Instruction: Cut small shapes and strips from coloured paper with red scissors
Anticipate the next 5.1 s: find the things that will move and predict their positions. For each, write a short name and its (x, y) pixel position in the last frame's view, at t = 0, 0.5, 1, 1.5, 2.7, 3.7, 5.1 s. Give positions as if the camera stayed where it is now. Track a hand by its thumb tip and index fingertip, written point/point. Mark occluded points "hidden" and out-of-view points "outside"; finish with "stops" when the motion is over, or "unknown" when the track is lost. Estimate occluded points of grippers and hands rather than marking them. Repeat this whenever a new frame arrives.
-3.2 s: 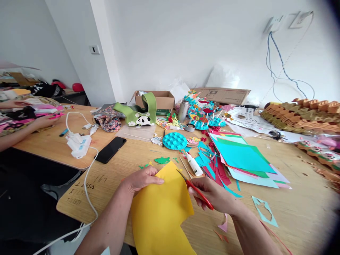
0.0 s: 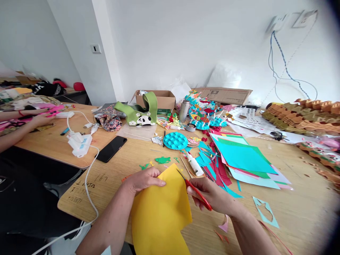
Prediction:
red-handled scissors: (194, 190) (195, 190) (194, 190) (194, 189) (193, 189) (192, 189) (205, 173)
yellow paper sheet: (160, 216) (160, 216) (160, 216) (160, 217) (160, 217) (159, 220) (164, 208)
left hand: (166, 186)/(170, 189) (166, 186)/(170, 189) (167, 185)/(170, 189) (167, 187)/(171, 190) (168, 187)/(171, 190) (168, 189)/(170, 192) (160, 175)/(163, 176)
right hand: (185, 192)/(193, 199) (185, 189)/(193, 199) (185, 190)/(193, 198) (184, 190)/(192, 198) (183, 189)/(191, 198) (182, 189)/(191, 198) (199, 166)/(196, 175)

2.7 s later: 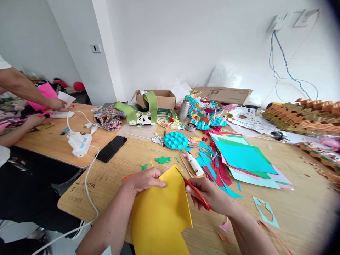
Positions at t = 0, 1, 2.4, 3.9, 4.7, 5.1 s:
red-handled scissors: (193, 188) (193, 189) (205, 173) (209, 172) (203, 187) (197, 187)
yellow paper sheet: (160, 217) (159, 220) (165, 207) (145, 146) (141, 145) (141, 145)
left hand: (168, 187)/(171, 190) (169, 189)/(170, 192) (160, 175)/(163, 176) (133, 140)/(119, 136) (191, 169)/(196, 174) (180, 164)/(182, 165)
right hand: (183, 189)/(191, 197) (182, 189)/(191, 197) (200, 166)/(196, 175) (206, 164)/(199, 174) (200, 177)/(190, 191) (194, 180)/(186, 195)

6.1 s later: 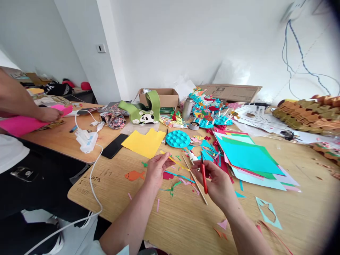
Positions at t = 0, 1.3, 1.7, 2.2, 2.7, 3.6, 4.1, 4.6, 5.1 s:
red-handled scissors: (203, 172) (192, 213) (193, 220) stops
thin yellow paper strip: (174, 161) (161, 184) (165, 181) (165, 169) (165, 174) (160, 170) (166, 182) (178, 200) (178, 212)
left hand: (169, 154)/(170, 155) (157, 175)/(155, 179) (161, 175)/(160, 177) (160, 169)/(160, 166) (151, 183)/(162, 172) (161, 173)/(160, 176) (164, 178)/(161, 185) (169, 190)/(170, 191) (172, 191)/(172, 193)
right hand: (192, 170)/(193, 169) (197, 213)/(193, 215) (183, 187)/(180, 183) (169, 172)/(171, 176) (169, 176)/(173, 181) (162, 171)/(165, 177) (170, 189)/(173, 174) (174, 192)/(174, 199) (171, 200)/(173, 206)

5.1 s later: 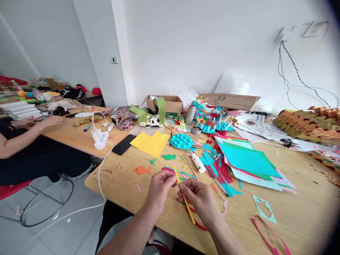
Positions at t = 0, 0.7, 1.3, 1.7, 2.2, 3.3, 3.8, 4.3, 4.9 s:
red-handled scissors: (195, 218) (195, 209) (179, 167) (176, 176) stops
thin yellow paper strip: (183, 193) (174, 180) (174, 165) (172, 166) stops
left hand: (178, 176)/(177, 179) (172, 167)/(171, 170) (173, 151)/(171, 154) (171, 154)/(170, 157) stops
right hand: (177, 182)/(179, 189) (197, 208)/(195, 210) (174, 161)/(173, 167) (169, 167)/(170, 174) stops

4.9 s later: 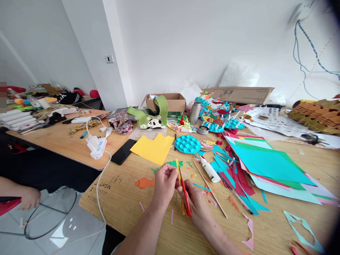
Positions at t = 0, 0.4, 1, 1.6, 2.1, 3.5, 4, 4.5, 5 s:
right hand: (176, 185)/(181, 195) (176, 186)/(178, 193) (175, 188)/(176, 194) (176, 188)/(176, 195) (176, 187)/(173, 189) (176, 187)/(174, 190) (175, 189)/(174, 193) (175, 189)/(173, 190) (175, 189)/(175, 194)

